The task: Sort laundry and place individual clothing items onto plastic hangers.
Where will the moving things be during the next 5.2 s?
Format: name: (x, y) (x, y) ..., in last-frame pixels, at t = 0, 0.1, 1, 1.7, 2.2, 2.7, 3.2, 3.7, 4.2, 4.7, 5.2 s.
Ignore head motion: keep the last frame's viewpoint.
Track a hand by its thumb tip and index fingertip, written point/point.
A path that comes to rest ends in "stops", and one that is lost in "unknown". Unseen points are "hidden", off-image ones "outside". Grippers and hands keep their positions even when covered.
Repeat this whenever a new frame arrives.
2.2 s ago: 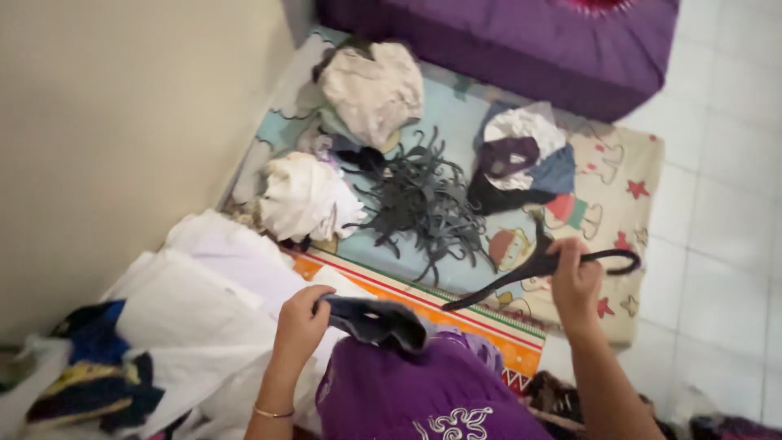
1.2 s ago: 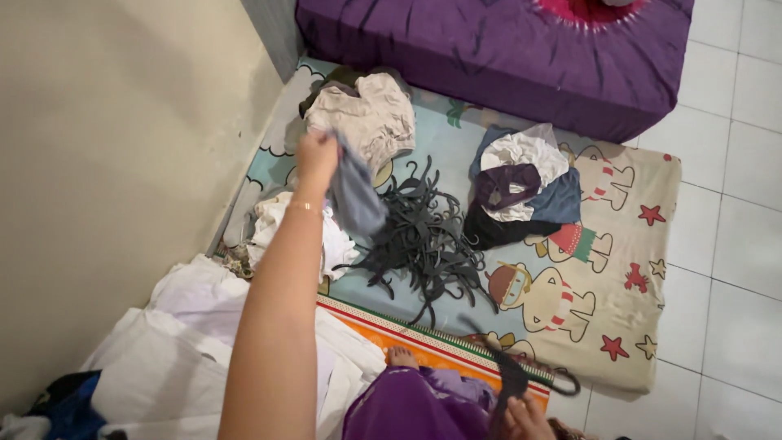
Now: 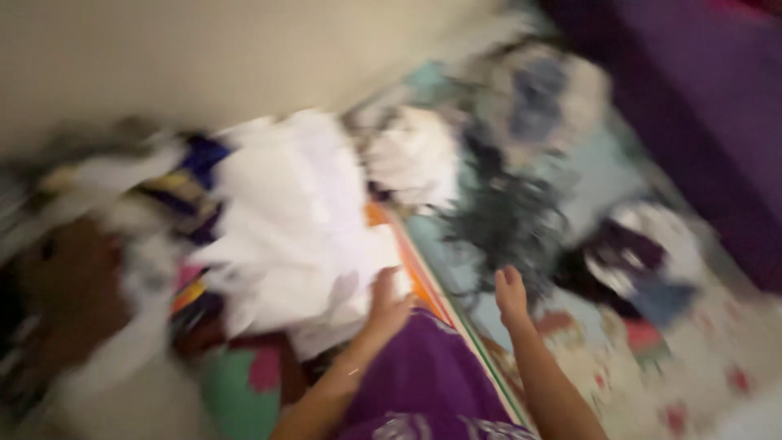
black underwear: hidden (1, 308) (1, 308) outside outside (363, 312) (425, 318) (402, 174) (394, 172) stops
black plastic hanger: hidden hidden outside outside outside (418, 335) (543, 313) (537, 343) (500, 337) (486, 280) hidden
left hand: (412, 293)/(398, 267) (407, 267)/(385, 242) (20, 430)/(2, 421) (65, 385)/(46, 384) outside (294, 305)/(294, 301) (420, 306)/(415, 300) (394, 213)/(367, 184) (377, 270)/(363, 251) (383, 269)/(376, 255) (372, 263)/(363, 248)
right hand: (497, 269)/(504, 264) (438, 264)/(439, 250) outside outside (42, 187)/(37, 199) (482, 365)/(475, 349) (602, 405)/(590, 395) (552, 400)/(542, 394) (522, 373)/(511, 377) (490, 302)/(492, 303) (465, 275)/(469, 267)

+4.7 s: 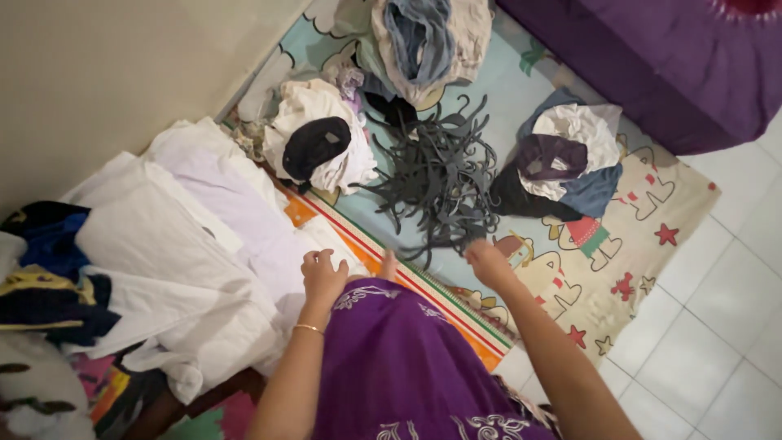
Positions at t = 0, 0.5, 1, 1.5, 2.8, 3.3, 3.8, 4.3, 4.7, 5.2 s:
black underwear: (315, 145) (315, 145) (318, 156) (469, 172) hidden hidden hidden (559, 183) stops
black-and-white patterned underwear: outside outside outside outside outside outside outside (400, 309) (345, 167) (346, 141)
black plastic hanger: outside outside outside outside outside outside outside (402, 310) (526, 214) (538, 237)
left hand: (345, 263)/(332, 250) (331, 259)/(316, 247) (324, 247)/(309, 240) (334, 268)/(319, 255) outside outside outside (373, 285)/(371, 291) (350, 176)/(335, 174) (338, 111)/(323, 121)
right hand: (466, 255)/(468, 256) (430, 232)/(430, 223) (358, 167)/(360, 156) (504, 184)/(514, 169) outside outside (244, 347)/(238, 345) (481, 288)/(472, 286) (602, 267)/(590, 268) (588, 271)/(578, 272)

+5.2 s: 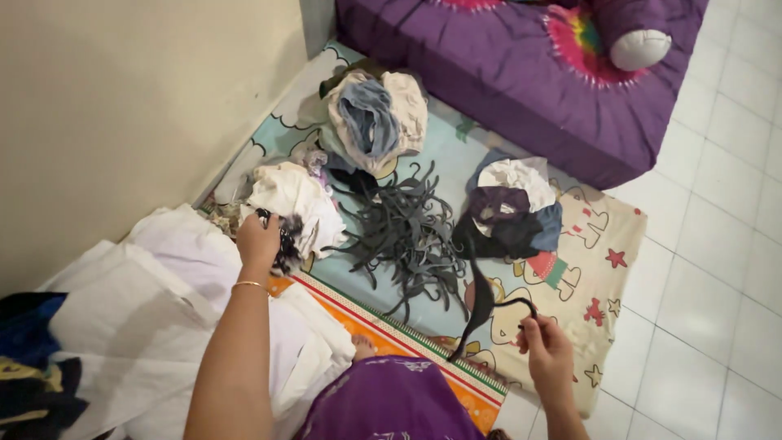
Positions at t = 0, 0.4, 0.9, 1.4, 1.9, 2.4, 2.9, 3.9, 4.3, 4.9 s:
black-and-white patterned underwear: (283, 241) (258, 199) (255, 213) stops
black plastic hanger: (480, 297) (484, 282) (460, 281) (431, 264) (394, 246) (394, 241) (395, 240) (397, 247) (411, 260) hidden
left hand: (277, 214)/(264, 224) (248, 206)/(237, 212) (298, 300)/(278, 292) (309, 298)/(289, 282) (327, 304)/(300, 281) (323, 305)/(298, 284) (325, 305)/(298, 283) (329, 305)/(303, 283) (300, 379)/(270, 362) outside
right hand: (529, 323)/(522, 325) (510, 316)/(507, 312) (485, 310)/(486, 307) (460, 295)/(460, 292) (427, 272)/(428, 269) (426, 270)/(426, 267) (427, 269)/(425, 267) (428, 260)/(431, 256) (429, 261)/(437, 258) (200, 322)/(166, 299)

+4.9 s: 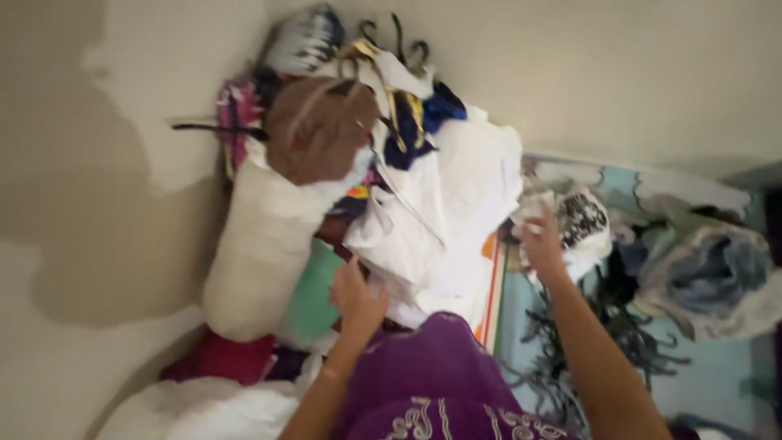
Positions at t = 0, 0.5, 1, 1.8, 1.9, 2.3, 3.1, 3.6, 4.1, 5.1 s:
brown underwear: (320, 128) (320, 128) (356, 136) (511, 323) (508, 322) (508, 331) (514, 289) (617, 430) outside outside
black plastic hanger: (348, 92) (348, 92) (376, 109) (546, 358) (532, 364) (542, 391) hidden hidden hidden hidden
red underwear: hidden hidden (324, 113) (324, 113) (324, 113) (324, 113) (324, 113) (324, 113) (324, 113) (347, 119)
left hand: (385, 288)/(354, 256) (284, 276)/(241, 251) (317, 212)/(270, 177) (536, 288)/(530, 294) (542, 294)/(535, 303) (577, 319)/(574, 331) (584, 340)/(582, 335) (564, 351)/(581, 338) (473, 291)/(482, 271) (322, 273)/(310, 251)
right hand: (523, 228)/(539, 199) (406, 111)/(419, 105) (437, 140)/(434, 147) (553, 390)/(553, 373) (528, 402)/(527, 386) (530, 400)/(535, 384) (556, 367)/(615, 347) outside (565, 347)/(601, 343) (380, 102)/(385, 80)

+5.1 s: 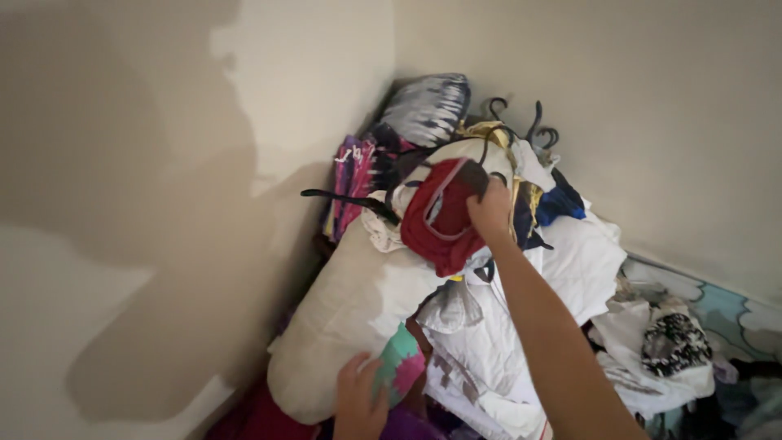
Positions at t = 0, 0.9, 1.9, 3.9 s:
red underwear: (442, 214) outside outside hidden
black plastic hanger: (473, 178) outside hidden hidden
gray underwear with navy trim: hidden (487, 261) hidden (481, 192)
left hand: (384, 385)/(376, 359) outside outside (355, 363)/(347, 347)
right hand: (475, 195)/(487, 175) outside outside (525, 135)/(528, 120)

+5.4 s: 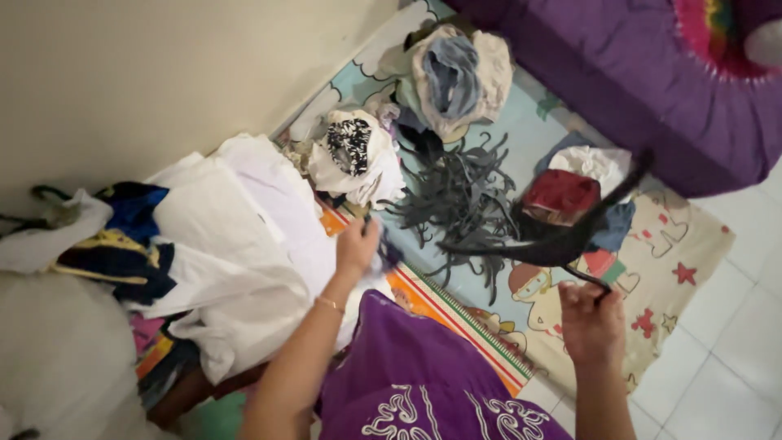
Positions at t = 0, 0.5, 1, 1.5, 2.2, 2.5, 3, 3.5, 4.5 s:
gray underwear with navy trim: (381, 251) (352, 155) stops
black plastic hanger: (556, 248) (521, 275) (493, 232) hidden hidden hidden hidden hidden hidden
cream underwear: (23, 395) (23, 395) (23, 395) (23, 395) (51, 405) outside (170, 439) (391, 313) (528, 271)
black plastic hanger: outside outside outside outside (30, 431) outside outside (410, 307) (599, 221)
left hand: (373, 219)/(366, 228) (372, 216)/(360, 206) (341, 289)/(334, 280) (266, 361)/(249, 356) outside outside (179, 417)/(157, 384) (367, 338)/(370, 312) (453, 229)/(460, 232)
right hand: (614, 298)/(591, 300) (559, 308)/(542, 309) (498, 248)/(499, 252) (334, 306)/(324, 288) (108, 367)/(121, 367) (157, 358)/(166, 368) (265, 331)/(249, 311) (459, 232)/(451, 232) (593, 234)/(585, 249)

